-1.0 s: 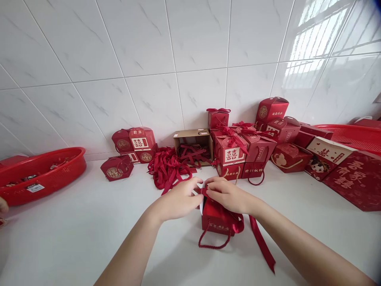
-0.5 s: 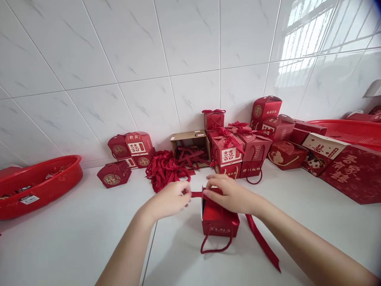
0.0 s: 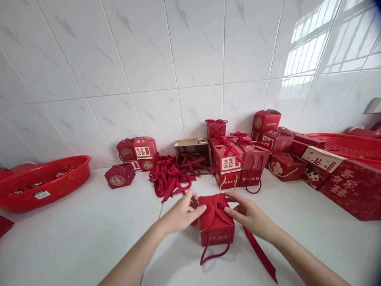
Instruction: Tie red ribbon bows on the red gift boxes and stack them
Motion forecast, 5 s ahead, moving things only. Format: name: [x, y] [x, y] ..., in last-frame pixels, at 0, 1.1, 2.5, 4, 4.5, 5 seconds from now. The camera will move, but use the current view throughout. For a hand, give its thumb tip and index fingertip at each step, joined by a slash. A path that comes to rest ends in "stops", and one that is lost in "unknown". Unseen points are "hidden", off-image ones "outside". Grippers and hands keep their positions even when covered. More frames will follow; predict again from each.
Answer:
red gift box with red cord handle: [215, 220] [216, 230] [222, 251] [211, 254] [214, 249] [210, 235]
red satin ribbon: [239, 214] [216, 218] [218, 216] [207, 192] [209, 179] [207, 217]
left hand: [203, 202]/[197, 203] [193, 248]/[196, 255] [175, 174]/[177, 175] [205, 180]/[199, 196] [196, 196]/[196, 181] [141, 255]/[140, 262]
right hand: [226, 206]/[222, 194] [236, 223]/[246, 247] [252, 167]/[245, 165] [226, 184]/[209, 191] [239, 175]/[229, 176] [271, 206]/[269, 207]

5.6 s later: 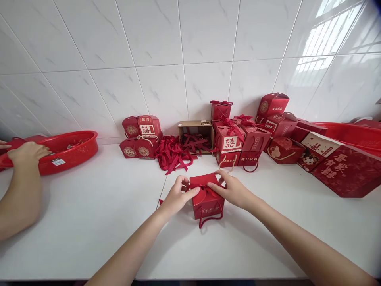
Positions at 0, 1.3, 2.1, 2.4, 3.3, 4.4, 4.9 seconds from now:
red gift box with red cord handle: [207, 197] [213, 213] [211, 215] [207, 211] [211, 213] [236, 103] [236, 86]
red satin ribbon: [205, 186] [212, 191] [208, 202] [206, 199] [203, 194] [236, 95] [246, 74]
left hand: [199, 186]/[191, 186] [203, 199]/[215, 199] [197, 190]/[192, 200] [192, 186]/[188, 195] [185, 176]/[186, 176] unknown
right hand: [209, 182]/[213, 176] [213, 200]/[219, 198] [229, 200]/[236, 205] [231, 214]/[237, 219] [213, 196]/[211, 203] [239, 94]/[236, 97] [245, 73]/[240, 77]

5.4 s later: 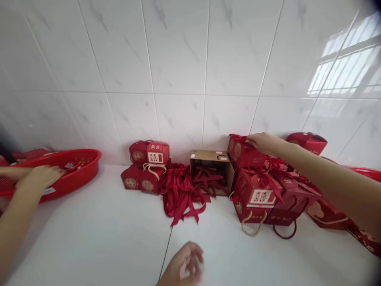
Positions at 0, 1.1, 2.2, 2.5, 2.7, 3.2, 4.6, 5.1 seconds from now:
red gift box with gold cord handle: [151, 180] [151, 180] [151, 180] [151, 180] [151, 180] [152, 182] [166, 244] [205, 276]
left hand: [201, 266]/[201, 259] outside outside outside [140, 266]/[139, 260] [155, 177]/[150, 173] outside/[155, 222] outside/[207, 242]
right hand: [248, 140]/[248, 144] outside outside [362, 273]/outside [322, 258]/[293, 250] [277, 266]/[264, 261] unknown

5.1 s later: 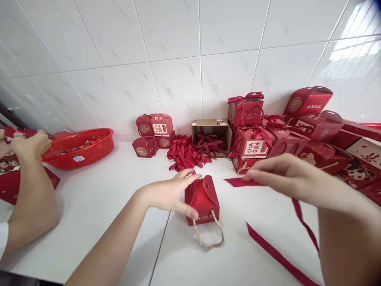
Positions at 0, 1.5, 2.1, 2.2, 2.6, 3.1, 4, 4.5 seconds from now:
red gift box with gold cord handle: [202, 200] [204, 203] [205, 201] [205, 202] [207, 199] [211, 200] [220, 208] [220, 207]
red satin ribbon: [296, 205] [257, 209] [256, 209] [254, 210] [250, 216] [227, 185] [238, 208] [232, 197]
left hand: [199, 218]/[201, 177] [208, 184]/[211, 191] [212, 177]/[213, 185] [213, 175]/[213, 182] [202, 188]/[203, 175] [203, 180]/[206, 176] [207, 184]/[208, 185] [182, 181]/[178, 180]
right hand: [243, 181]/[258, 192] [218, 186]/[237, 199] [216, 178]/[214, 179] [216, 179]/[213, 179] [226, 161]/[229, 172] [322, 132]/[293, 153] [211, 185]/[217, 192] [240, 185]/[239, 186]

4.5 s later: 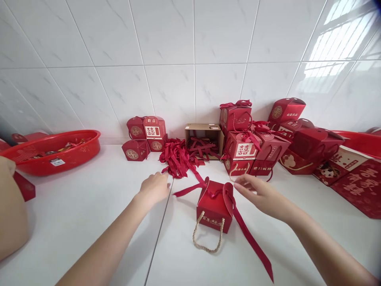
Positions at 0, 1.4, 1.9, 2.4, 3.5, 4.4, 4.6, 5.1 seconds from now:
red gift box with gold cord handle: [215, 207] [223, 230] [222, 228] [222, 228] [236, 261] [243, 274] [240, 268] [233, 259]
red satin ribbon: [226, 197] [222, 218] [222, 213] [220, 207] [231, 222] [233, 171] [231, 182] [223, 181]
left hand: [176, 184]/[173, 183] [200, 219]/[183, 231] [187, 242]/[187, 253] [169, 205]/[173, 199] [183, 167]/[186, 157] [242, 175]/[216, 165] [230, 181]/[220, 171] [221, 189]/[223, 176]
right hand: [233, 184]/[232, 186] [243, 212]/[260, 222] [258, 237]/[261, 257] [273, 197]/[261, 195] [271, 165]/[276, 182] [238, 184]/[227, 178] [242, 186]/[227, 188] [241, 187]/[222, 186]

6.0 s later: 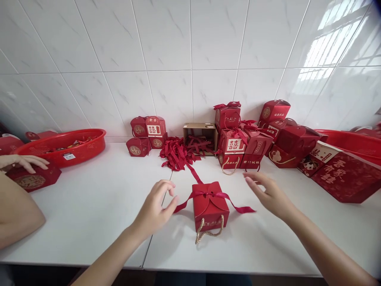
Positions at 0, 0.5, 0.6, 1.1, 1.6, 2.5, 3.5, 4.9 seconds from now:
red gift box with gold cord handle: [210, 207] [211, 206] [211, 206] [212, 211] [215, 215] [210, 213] [208, 210] [268, 125]
red satin ribbon: [208, 194] [209, 195] [209, 196] [210, 202] [215, 198] [209, 194] [207, 199] [284, 105]
left hand: [175, 198]/[172, 200] [203, 197]/[194, 197] [204, 198]/[191, 204] [193, 215]/[190, 220] [206, 204]/[218, 198] [207, 196]/[212, 202] [196, 190]/[192, 200] [199, 182]/[197, 171]
right hand: [246, 179]/[242, 177] [219, 190]/[221, 188] [219, 192]/[232, 202] [241, 196]/[248, 209] [211, 203]/[214, 208] [217, 205]/[220, 204] [231, 205]/[233, 206] [272, 123]/[287, 107]

